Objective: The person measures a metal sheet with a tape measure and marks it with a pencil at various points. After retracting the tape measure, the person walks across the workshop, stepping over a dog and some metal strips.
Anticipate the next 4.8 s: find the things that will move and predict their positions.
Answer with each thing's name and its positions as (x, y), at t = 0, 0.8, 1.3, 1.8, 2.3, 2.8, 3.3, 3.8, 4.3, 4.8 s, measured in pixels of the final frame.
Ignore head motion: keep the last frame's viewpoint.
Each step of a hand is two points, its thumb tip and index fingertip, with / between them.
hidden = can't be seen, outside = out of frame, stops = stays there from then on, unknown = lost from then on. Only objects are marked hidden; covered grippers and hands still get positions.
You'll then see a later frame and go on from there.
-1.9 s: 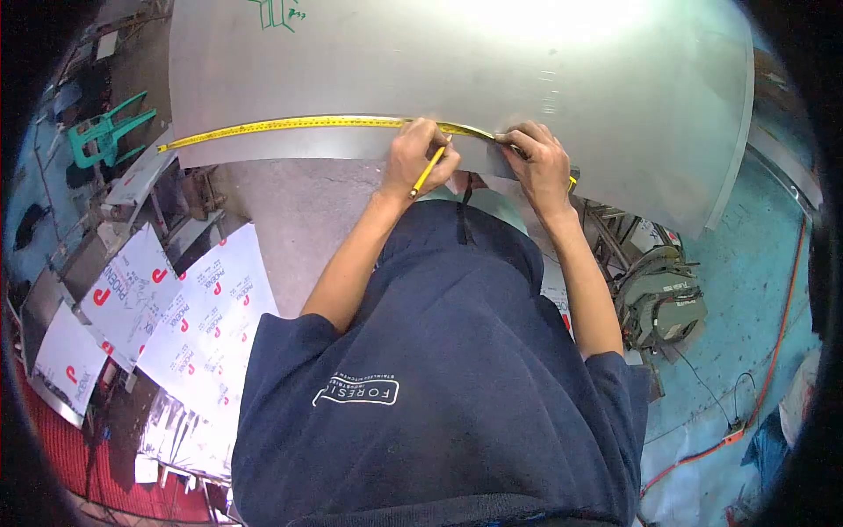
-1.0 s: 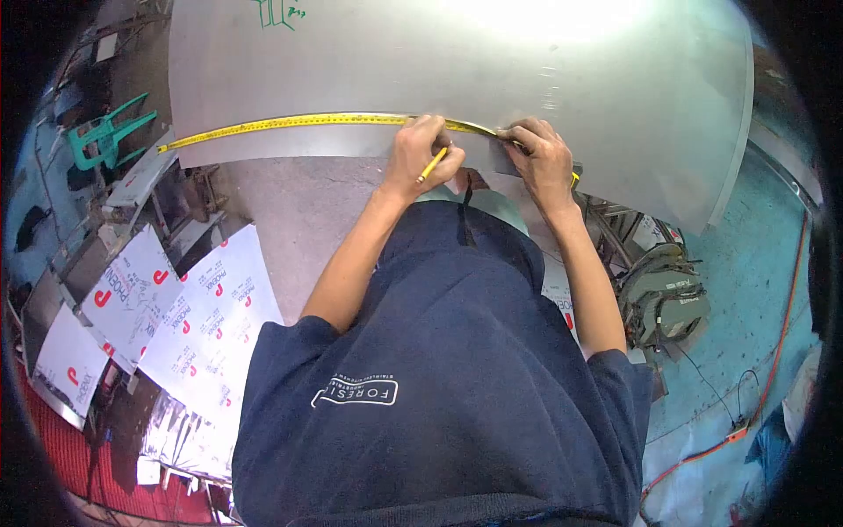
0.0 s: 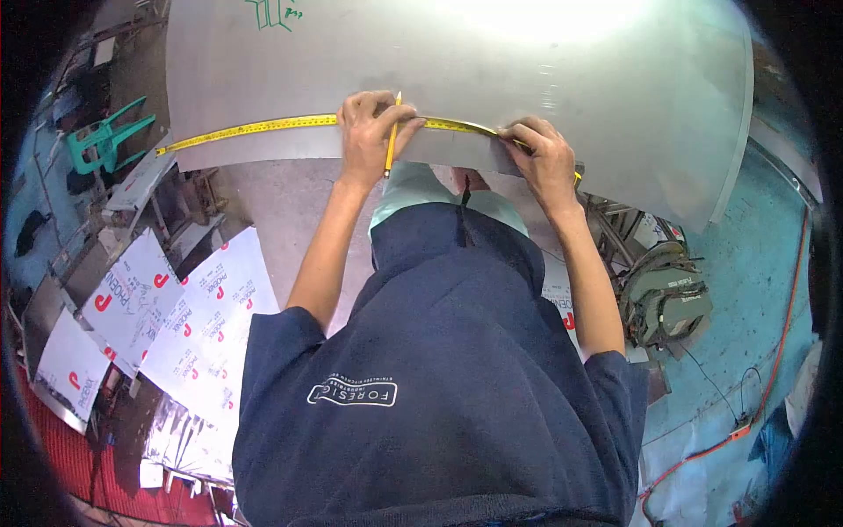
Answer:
yellow tape measure: (329, 120) (332, 120) (371, 120) stops
yellow pencil: (393, 136) (392, 133) (440, 170) stops
left hand: (420, 124)/(412, 112) (421, 123)/(412, 109) (461, 150)/(451, 145) stops

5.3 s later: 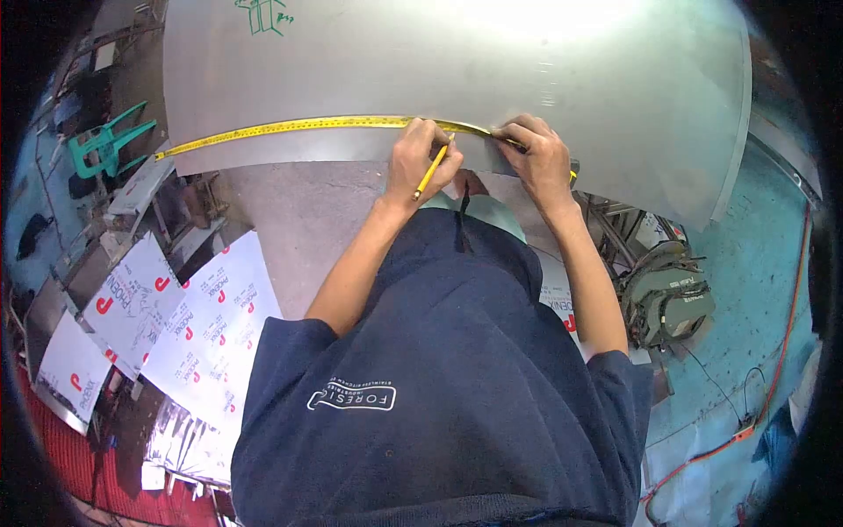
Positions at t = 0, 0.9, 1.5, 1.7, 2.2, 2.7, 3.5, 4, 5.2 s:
yellow tape measure: (362, 121) (338, 121) (334, 119) (341, 117) (432, 92) (507, 129) (465, 128) (464, 127) (409, 124)
yellow pencil: (432, 169) (269, 216) (249, 143) (248, 132) (311, 109) (406, 122) (406, 131) (406, 131) (449, 164)
left hand: (452, 143)/(440, 143) (267, 178)/(280, 168) (264, 133)/(255, 117) (266, 126)/(257, 110) (338, 94)/(334, 86) (429, 122)/(427, 114) (430, 127)/(428, 117) (429, 126)/(426, 118) (469, 149)/(463, 138)
right hand: (501, 142)/(502, 135) (501, 140)/(501, 131) (504, 140)/(503, 132) (507, 140)/(508, 130) (610, 151)/(612, 139) (648, 185)/(654, 171) (525, 142)/(526, 134) stops

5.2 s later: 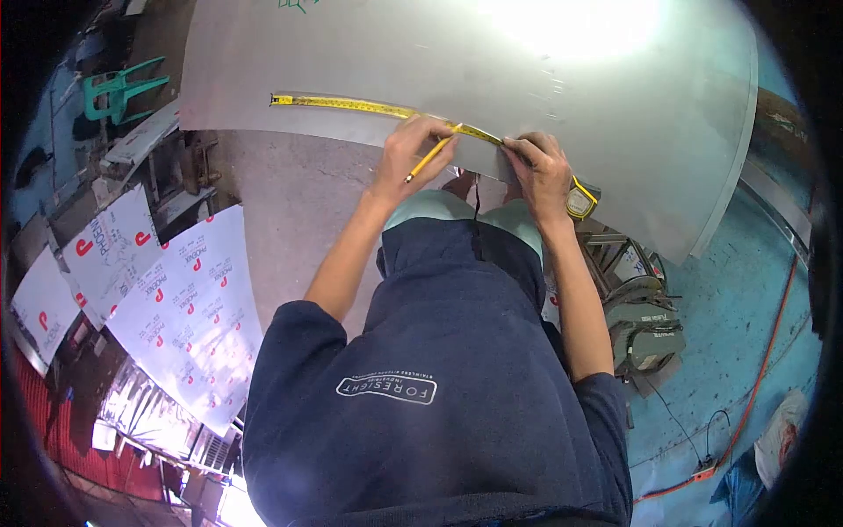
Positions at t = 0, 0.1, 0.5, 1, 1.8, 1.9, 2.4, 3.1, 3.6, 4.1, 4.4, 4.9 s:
yellow tape measure: (402, 112) (402, 112) (402, 114) (403, 113) (398, 113) (403, 115) (460, 119) (523, 146) (528, 148) (528, 147) (533, 149) (537, 151)
yellow pencil: (432, 154) (429, 158) (431, 162) (430, 162) (431, 164) (427, 159) (345, 118) (396, 128) (400, 128) (406, 126) (417, 121) (422, 123)
left hand: (453, 143)/(449, 131) (451, 146)/(444, 138) (448, 148)/(437, 143) (448, 148)/(438, 142) (448, 147)/(436, 141) (445, 147)/(432, 142) (368, 104)/(367, 88) (425, 120)/(422, 111) stops
right hand: (509, 150)/(510, 143) (509, 150)/(510, 144) (510, 150)/(511, 144) (509, 151)/(511, 144) (508, 149)/(509, 143) (507, 150)/(509, 143) (532, 150)/(536, 143) (602, 186)/(603, 177) (612, 192)/(610, 180) stops

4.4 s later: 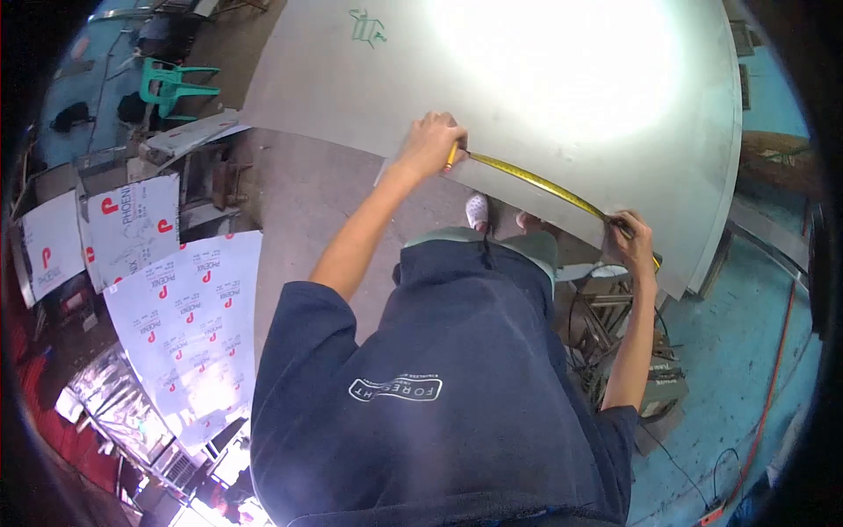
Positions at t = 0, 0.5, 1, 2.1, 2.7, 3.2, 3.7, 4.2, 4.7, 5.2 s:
yellow tape measure: (547, 186) (550, 187) (554, 192) (614, 227) (616, 234) (627, 236) (643, 242) stops
yellow pencil: (453, 154) (457, 157) (457, 155) (421, 152) (411, 149) (491, 169) (672, 293) stops
left hand: (458, 155)/(461, 138) (461, 155)/(462, 143) (459, 154)/(457, 141) (443, 150)/(439, 138) (430, 148)/(427, 138) (506, 154)/(511, 132) (679, 288)/(681, 281) stops
right hand: (615, 226)/(613, 215) (615, 230)/(615, 219) (642, 248)/(649, 242) (685, 279)/(698, 284) (680, 279)/(691, 287) stops

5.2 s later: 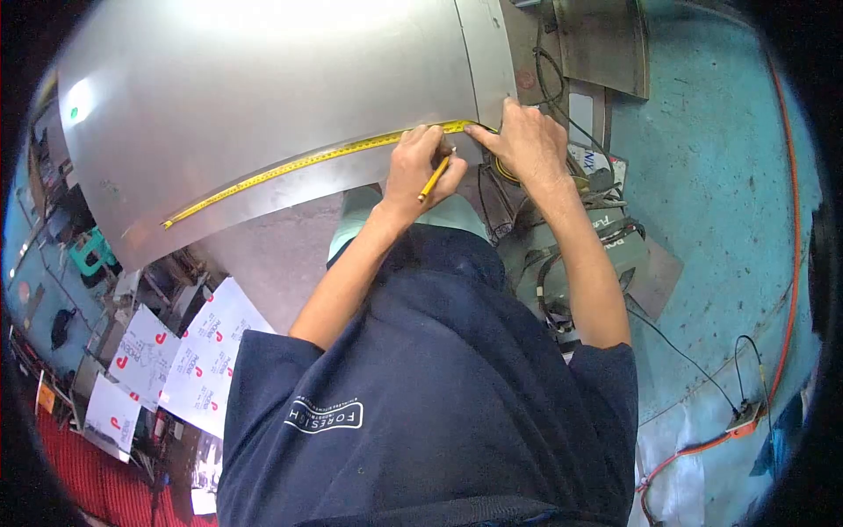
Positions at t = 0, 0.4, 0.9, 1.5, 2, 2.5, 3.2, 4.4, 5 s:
yellow tape measure: (336, 152) (333, 153) (336, 152) (341, 150) (343, 149) (342, 149) (339, 150) (262, 201) (170, 176)
yellow pencil: (436, 177) (432, 178) (437, 177) (442, 173) (443, 173) (444, 173) (445, 172) (302, 322) (269, 314)
left hand: (451, 158)/(439, 153) (452, 154)/(437, 153) (454, 153)/(441, 151) (458, 147)/(448, 144) (458, 151)/(449, 145) (458, 148)/(448, 145) (461, 147)/(450, 145) (287, 314)/(294, 305) (260, 311)/(265, 305)
right hand: (471, 132)/(510, 125) (473, 130)/(509, 123) (473, 131)/(509, 122) (472, 131)/(509, 123) (472, 132)/(508, 123) (471, 132)/(509, 123) (471, 131)/(508, 123) (312, 200)/(337, 192) (155, 162)/(162, 141)

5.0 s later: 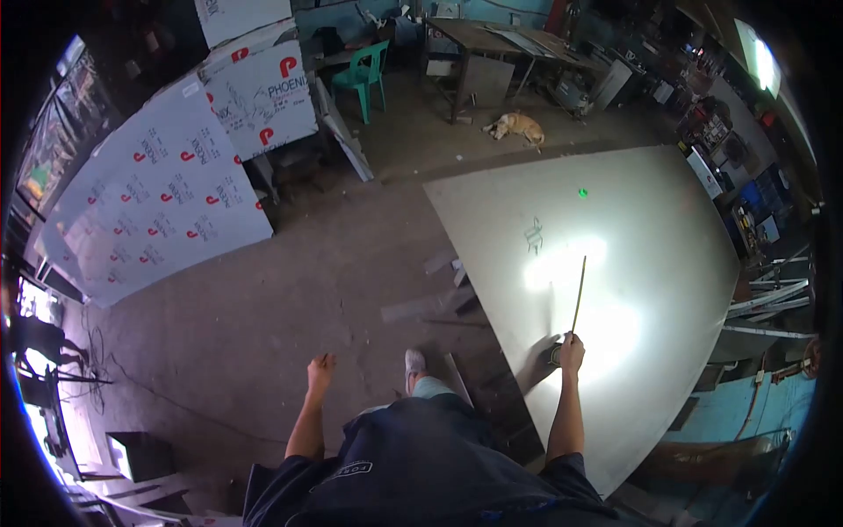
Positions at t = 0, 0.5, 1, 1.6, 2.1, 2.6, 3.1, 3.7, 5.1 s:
yellow pencil: (323, 364) hidden hidden hidden (411, 101) (485, 77) (492, 86) (501, 96) (584, 140)
thin dark scriber tool: hidden (490, 207) (485, 190) (494, 177) (503, 85) (535, 107) (578, 72) hidden hidden
metal try square: hidden hidden hidden hidden (541, 52) (541, 52) (541, 52) (550, 58) (521, 39)
left hand: (329, 355)/(331, 357) (304, 375)/(305, 375) (310, 213)/(310, 217) (356, 146)/(355, 149) (416, 100)/(415, 103) (489, 76)/(487, 79) (469, 105)/(466, 109) (502, 95)/(500, 95) (583, 136)/(582, 142)
right hand: (566, 331)/(569, 333) (478, 209)/(497, 197) (477, 189)/(492, 182) (478, 178)/(492, 172) (501, 88)/(502, 82) (533, 109)/(536, 106) (578, 74)/(578, 71) (555, 58)/(553, 56) (529, 35)/(528, 34)

